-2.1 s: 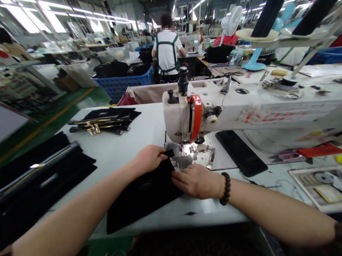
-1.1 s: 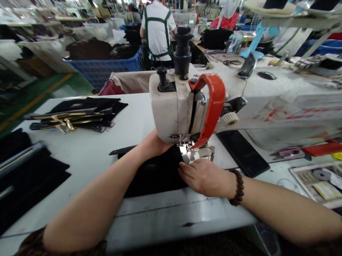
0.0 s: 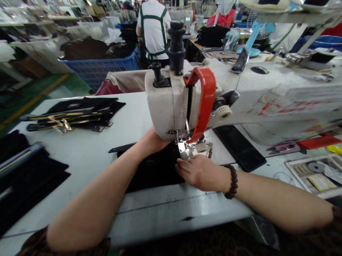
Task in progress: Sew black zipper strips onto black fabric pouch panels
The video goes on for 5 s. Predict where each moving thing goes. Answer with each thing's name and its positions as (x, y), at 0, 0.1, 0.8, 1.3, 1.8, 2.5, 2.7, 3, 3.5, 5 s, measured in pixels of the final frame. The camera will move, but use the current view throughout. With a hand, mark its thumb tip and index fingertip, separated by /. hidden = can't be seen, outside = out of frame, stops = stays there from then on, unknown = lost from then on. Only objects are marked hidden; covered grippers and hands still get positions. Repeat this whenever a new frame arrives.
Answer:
black fabric pouch panel with zipper strip: (152, 168) (152, 168) (145, 162) (146, 164) (145, 163) (147, 164) (147, 164) (147, 164) (148, 166) (145, 154)
left hand: (173, 134)/(177, 135) (172, 135)/(176, 134) (171, 173)/(179, 170) (167, 173)/(175, 166) (163, 166)/(166, 170) (175, 180)/(181, 179) (176, 182)/(180, 181) (178, 184)/(182, 181) (179, 185)/(182, 181) (171, 175)/(178, 172)
right hand: (183, 170)/(178, 169) (182, 170)/(178, 169) (188, 178)/(189, 179) (189, 177)/(186, 176) (184, 174)/(185, 175) (189, 180)/(189, 182) (189, 182)/(191, 184) (191, 190)/(194, 185) (193, 190)/(199, 185) (199, 162)/(197, 159)

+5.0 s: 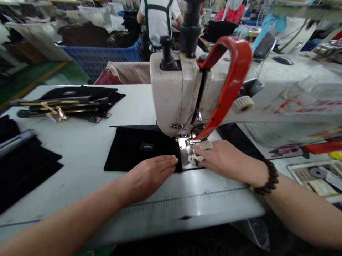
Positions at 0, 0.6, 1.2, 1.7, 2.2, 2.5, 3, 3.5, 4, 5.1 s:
black fabric pouch panel with zipper strip: (144, 149) (144, 148) (144, 145) (144, 133) (143, 127) (143, 127) (151, 181) (162, 184) (161, 185) (164, 194)
left hand: (170, 172)/(178, 169) (170, 172)/(177, 168) (170, 169)/(177, 165) (169, 153)/(174, 150) (169, 141)/(173, 143) (171, 142)/(174, 143) (151, 192)/(162, 165) (180, 221)/(178, 182) (166, 232)/(184, 217) (165, 242)/(185, 216)
right hand: (199, 160)/(198, 157) (191, 148)/(195, 144) (186, 169)/(183, 166) (183, 157)/(181, 152) (182, 156)/(181, 150) (182, 156)/(181, 150) (185, 174)/(180, 162) (189, 176)/(184, 170) (207, 235)/(203, 221) (193, 231)/(193, 202)

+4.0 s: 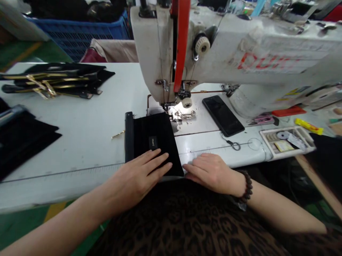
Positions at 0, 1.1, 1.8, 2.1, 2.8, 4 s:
black fabric pouch panel with zipper strip: (152, 144) (152, 144) (151, 146) (151, 145) (150, 134) (145, 103)
left hand: (156, 175)/(171, 165) (153, 170)/(169, 157) (164, 182)/(171, 170) (160, 181)/(171, 171) (160, 166)/(169, 159) (155, 126)/(163, 122)
right hand: (188, 176)/(186, 169) (176, 169)/(178, 154) (180, 173)/(178, 167) (184, 177)/(175, 169) (180, 162)/(174, 162) (173, 127)/(167, 123)

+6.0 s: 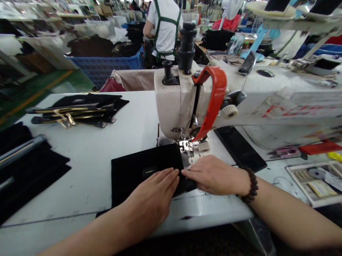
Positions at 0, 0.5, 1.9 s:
black fabric pouch panel with zipper strip: (148, 177) (149, 170) (150, 167)
left hand: (171, 196)/(180, 179) (168, 191)/(179, 179) (169, 186)/(181, 178)
right hand: (193, 179)/(183, 176) (195, 181)/(183, 174) (190, 185)/(193, 187)

